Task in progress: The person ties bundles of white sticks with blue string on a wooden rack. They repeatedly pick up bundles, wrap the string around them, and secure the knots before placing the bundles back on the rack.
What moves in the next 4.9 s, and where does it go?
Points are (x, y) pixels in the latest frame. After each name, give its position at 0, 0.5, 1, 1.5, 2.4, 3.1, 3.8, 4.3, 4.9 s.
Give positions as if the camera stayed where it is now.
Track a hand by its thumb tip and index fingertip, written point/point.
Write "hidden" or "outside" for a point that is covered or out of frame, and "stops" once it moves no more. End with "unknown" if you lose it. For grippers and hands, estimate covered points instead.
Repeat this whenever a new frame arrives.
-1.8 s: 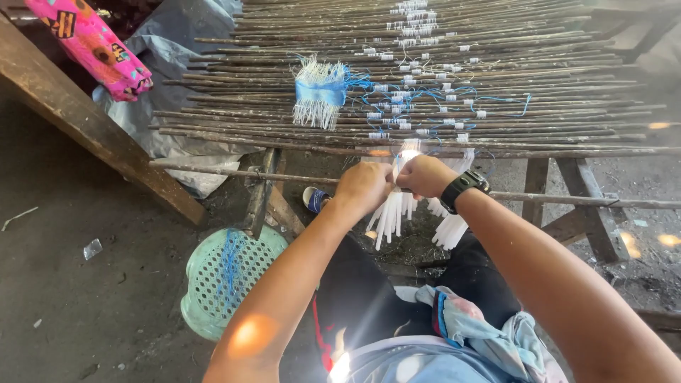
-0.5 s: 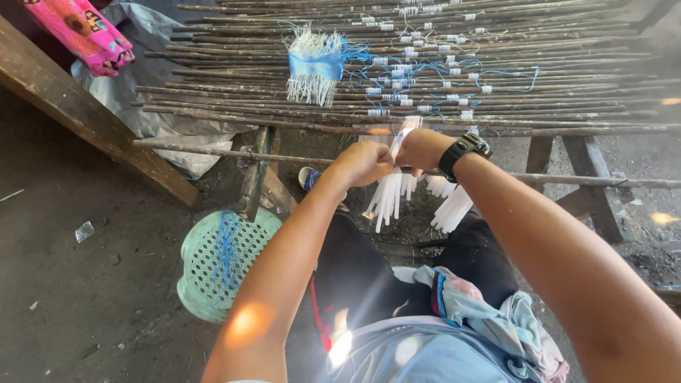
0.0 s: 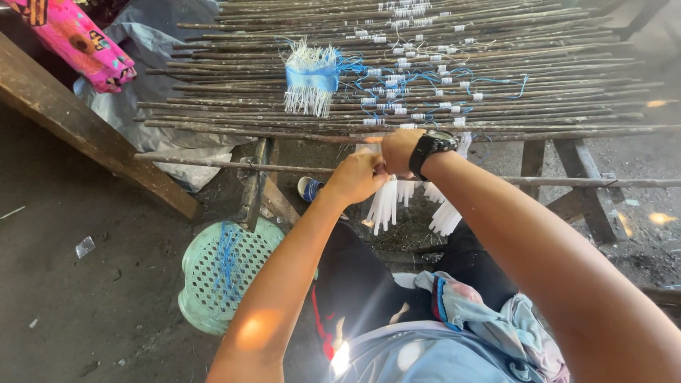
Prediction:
bundle of white sticks: (383, 204) (385, 203) (391, 204) (392, 205) (392, 206) (393, 206) (390, 202) (394, 202) (405, 200)
left hand: (382, 172)/(377, 177) (391, 174)/(383, 174) (391, 178)/(385, 175) (393, 179)/(388, 177) (393, 179)/(386, 177) (393, 188)/(389, 171) (395, 182)/(392, 168) (397, 170)/(395, 172) (403, 168)/(399, 167)
right hand: (394, 168)/(400, 169) (395, 168)/(402, 174) (406, 167)/(400, 168) (400, 170)/(408, 166) (402, 170)/(405, 168) (409, 170)/(414, 170) (409, 171)/(414, 167) (412, 189)/(424, 181) (415, 189)/(423, 180)

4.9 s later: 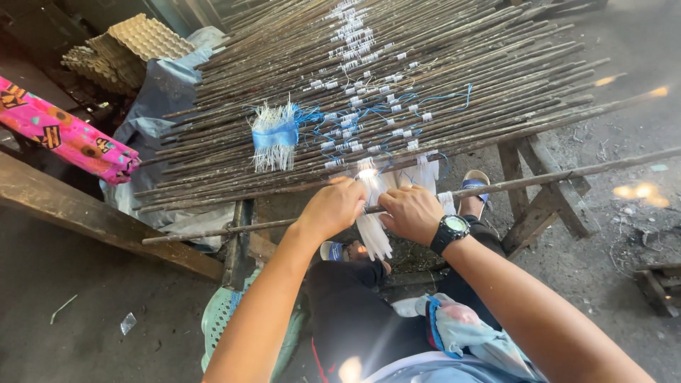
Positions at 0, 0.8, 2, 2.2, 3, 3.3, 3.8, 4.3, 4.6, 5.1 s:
bundle of white sticks: (372, 232) (369, 230) (366, 236) (367, 236) (366, 240) (364, 238) (352, 237) (366, 232) stops
blue string: hidden (367, 202) hidden hidden hidden hidden (351, 202) (347, 219) (338, 221) (342, 210)
left hand: (359, 204)/(356, 203) (349, 211)/(343, 204) (356, 212)/(355, 207) (356, 213)/(355, 208) (360, 213)/(354, 211) (359, 212)/(353, 210) (346, 209)/(347, 202) (342, 230)/(348, 232) (321, 234)/(320, 240) (333, 214)/(335, 205)
right hand: (382, 218)/(388, 208) (386, 236)/(383, 230) (368, 216)/(372, 204) (368, 216)/(371, 206) (362, 219)/(367, 205) (366, 207)/(370, 204) (364, 203)/(372, 200) (386, 196)/(391, 199) (410, 199)/(415, 204) (355, 210)/(357, 216)

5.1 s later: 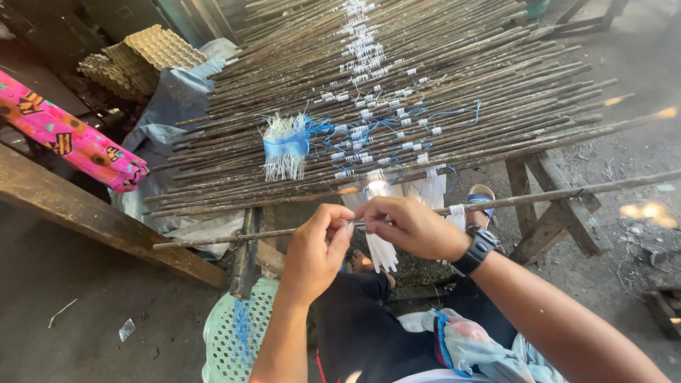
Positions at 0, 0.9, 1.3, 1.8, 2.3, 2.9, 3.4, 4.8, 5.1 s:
blue string: (356, 222) (368, 210) (376, 215) (374, 206) (369, 209) (376, 210) (376, 216) (370, 244) (379, 243)
left hand: (347, 226)/(349, 217) (365, 217)/(364, 220) (383, 222)/(381, 224) (374, 212)/(373, 215) (380, 218)/(375, 222) (385, 219)/(379, 225) (387, 220)/(379, 217) (374, 278)/(375, 277) (365, 250)/(369, 249)
right hand: (368, 223)/(370, 229) (394, 197)/(390, 182) (378, 216)/(378, 217) (379, 202)/(375, 204) (372, 212)/(370, 209) (380, 210)/(381, 209) (382, 211)/(382, 216) (389, 256)/(384, 263) (391, 251)/(392, 260)

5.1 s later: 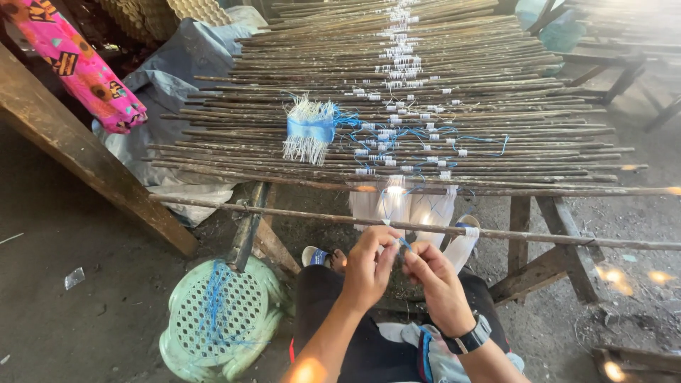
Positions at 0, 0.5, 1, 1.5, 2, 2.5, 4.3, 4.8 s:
blue string: hidden hidden hidden hidden hidden hidden (208, 332) (190, 325)
left hand: (393, 245)/(394, 246) (409, 241)/(408, 240) (412, 241)/(413, 242) (397, 230)/(400, 240) (393, 227)/(396, 237) (408, 252)/(406, 238) (202, 335)/(196, 336) (183, 322)/(187, 325)
right hand: (410, 254)/(408, 262) (416, 254)/(413, 261) (422, 248)/(419, 254) (406, 233)/(405, 233) (404, 241)/(403, 238) (435, 238)/(431, 246) unknown

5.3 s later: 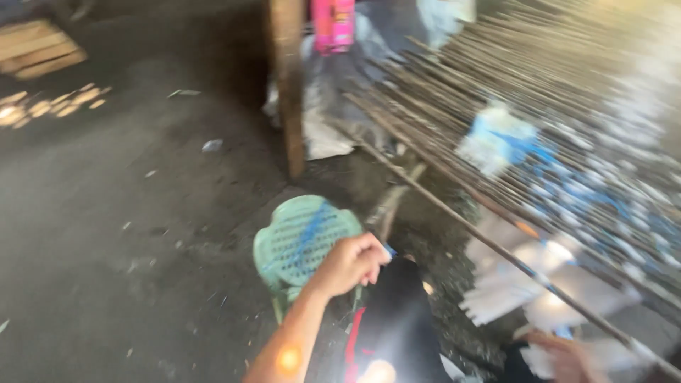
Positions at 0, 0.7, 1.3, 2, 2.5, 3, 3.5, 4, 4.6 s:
bundle of white sticks: (619, 358) (619, 358) (619, 358) (619, 358) (619, 358) (609, 369) (590, 362) (595, 365) (608, 367)
blue string: (361, 274) outside (554, 362) outside outside (625, 334) (619, 327) (623, 330) (631, 346)
left hand: (386, 256)/(384, 264) outside (442, 309)/(437, 313) outside (667, 359)/(651, 358) (641, 311)/(630, 310) (631, 308)/(622, 306) (639, 313)/(629, 311) (643, 333)/(624, 327)
right hand: (529, 352)/(504, 349) outside outside outside outside (639, 347)/(660, 358) (627, 346)/(631, 350) (645, 348)/(652, 355) (636, 355)/(637, 360)

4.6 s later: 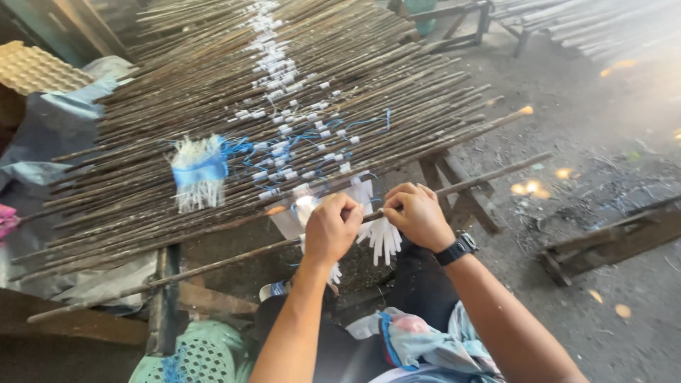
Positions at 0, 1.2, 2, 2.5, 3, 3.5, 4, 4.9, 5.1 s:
blue string: (373, 215) hidden (374, 262) (374, 264) (375, 267) (379, 239) (383, 212) (382, 220) (379, 217)
left hand: (361, 208)/(355, 214) (375, 211)/(364, 213) (375, 215)/(369, 225) (371, 216)/(367, 221) (372, 214)/(365, 216) (376, 213)/(373, 215) (374, 213)/(373, 221) (374, 220)/(375, 221) (375, 224)/(373, 223)

